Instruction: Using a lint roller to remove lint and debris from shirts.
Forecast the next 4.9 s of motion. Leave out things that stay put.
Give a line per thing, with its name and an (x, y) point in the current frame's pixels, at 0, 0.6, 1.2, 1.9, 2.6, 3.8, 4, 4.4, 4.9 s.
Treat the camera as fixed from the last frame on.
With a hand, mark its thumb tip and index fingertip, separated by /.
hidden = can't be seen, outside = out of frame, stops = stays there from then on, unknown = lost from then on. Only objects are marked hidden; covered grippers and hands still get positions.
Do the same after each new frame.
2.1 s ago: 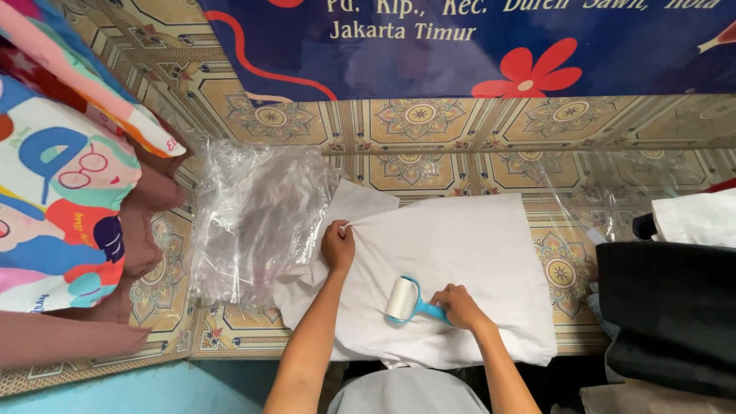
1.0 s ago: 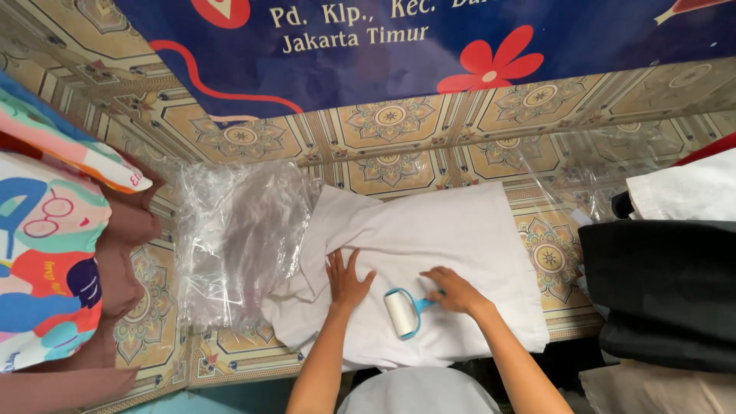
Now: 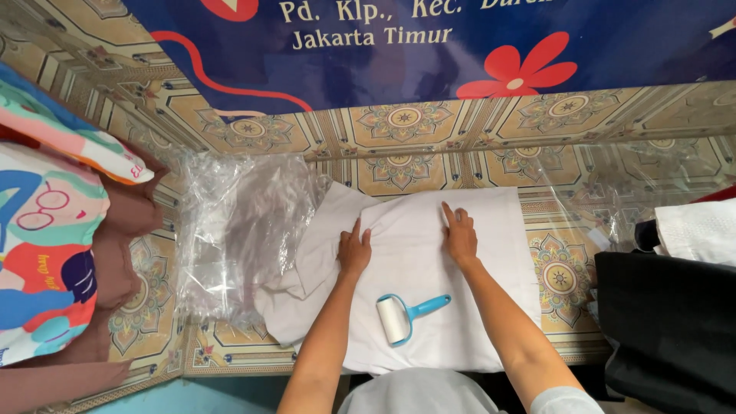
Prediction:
blue lint roller: (405, 316) (405, 316) (405, 316) (405, 316) (406, 319) (420, 240) (421, 235) (429, 224) (435, 237)
white shirt: (405, 274) (407, 282) (403, 298) (404, 309) (398, 312) (400, 308) (400, 302) (396, 296) (390, 285)
left hand: (366, 229)/(358, 221) (353, 239)/(354, 235) (359, 272)/(356, 267) (373, 286)/(368, 282) (281, 249)/(306, 242) (326, 267)/(326, 253) (329, 261)/(327, 247) (316, 241)/(317, 244) (363, 269)/(355, 250)
right hand: (448, 228)/(444, 204) (464, 215)/(463, 205) (476, 285)/(475, 270) (386, 261)/(389, 257) (378, 321)/(366, 317) (437, 254)/(435, 241) (434, 252)/(436, 243) (439, 246)/(445, 238) (446, 261)/(450, 250)

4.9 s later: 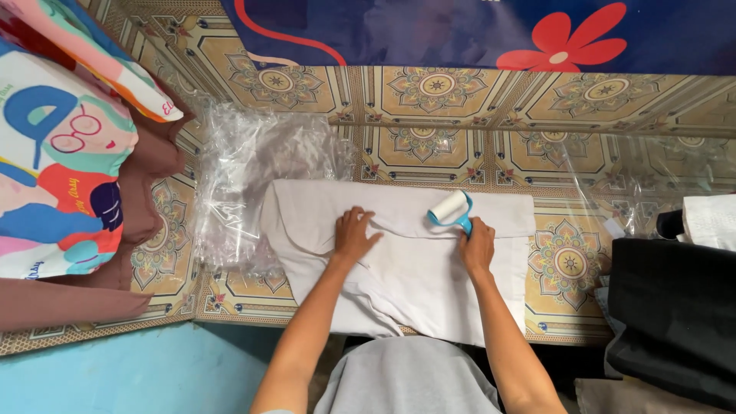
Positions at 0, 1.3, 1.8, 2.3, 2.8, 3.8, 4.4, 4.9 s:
blue lint roller: (453, 212) (497, 223) (462, 236) (447, 239) (463, 218) (389, 200) (375, 217) (377, 219)
left hand: (379, 235)/(372, 215) (400, 251)/(393, 234) (413, 257)/(413, 238) (408, 259)/(414, 236) (404, 264)/(411, 238) (372, 250)/(373, 231) (345, 263)/(343, 266) (328, 270)/(327, 259)
right hand: (462, 236)/(468, 225) (483, 217)/(482, 219) (453, 223)/(451, 226) (442, 229)/(438, 231) (464, 232)/(462, 238) (402, 214)/(404, 203) (395, 221)/(393, 213) (401, 227)/(395, 216)

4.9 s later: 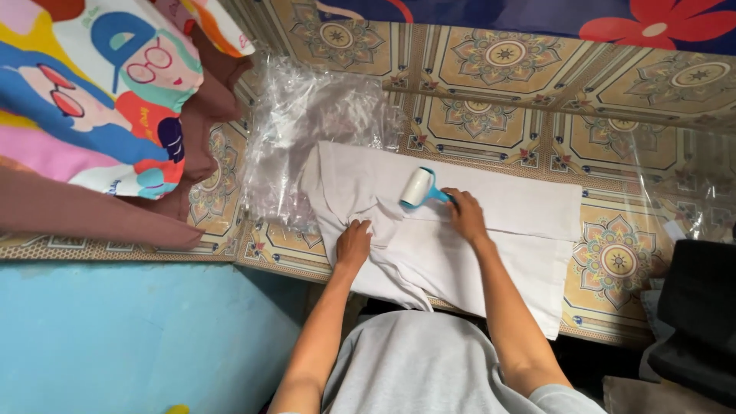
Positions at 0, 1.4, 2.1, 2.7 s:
blue lint roller: (422, 190) (363, 190) (337, 171) (474, 208)
left hand: (369, 233)/(368, 223) (323, 200)/(314, 186) (361, 223)/(350, 211) (357, 224)/(352, 212)
right hand: (447, 201)/(442, 188) (394, 192)/(384, 182) (360, 181)/(359, 172) (512, 223)/(497, 213)

